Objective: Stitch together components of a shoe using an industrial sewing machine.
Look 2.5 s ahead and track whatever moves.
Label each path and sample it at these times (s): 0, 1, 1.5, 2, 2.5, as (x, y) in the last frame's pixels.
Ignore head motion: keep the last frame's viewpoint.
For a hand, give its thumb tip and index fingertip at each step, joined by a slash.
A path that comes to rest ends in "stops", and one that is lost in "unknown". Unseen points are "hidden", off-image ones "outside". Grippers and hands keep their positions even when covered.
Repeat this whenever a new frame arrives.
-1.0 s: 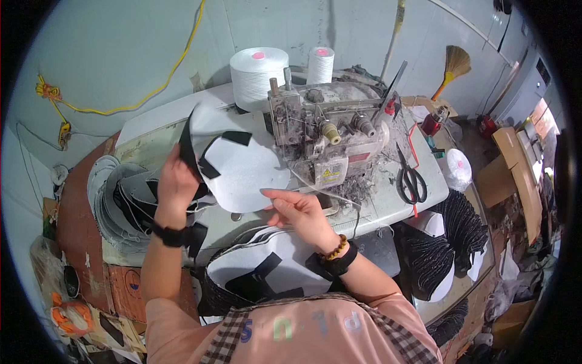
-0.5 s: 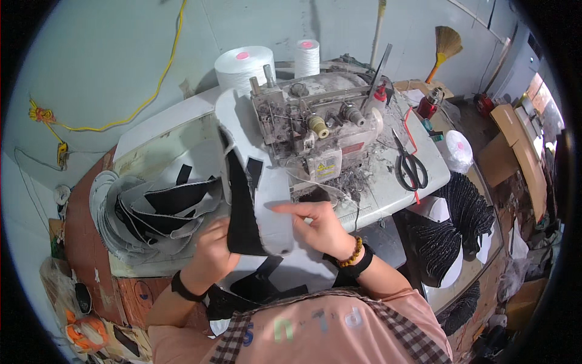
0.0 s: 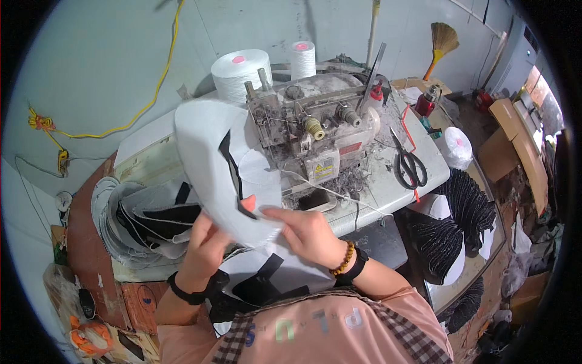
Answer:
grey and black stitched shoe upper: (227, 173) (228, 192) (205, 147) (181, 201) (181, 201)
grey shoe panel with black tabs: (273, 275) (273, 275) (266, 274) (273, 264) (289, 276)
left hand: (232, 219)/(241, 204) (230, 227)/(234, 237) (207, 170)/(204, 173) (226, 227)/(218, 213) (236, 249)/(239, 247)
right hand: (282, 228)/(271, 212) (290, 203)/(282, 194) (286, 249)/(282, 240) (296, 224)/(293, 219) (295, 236)/(295, 231)

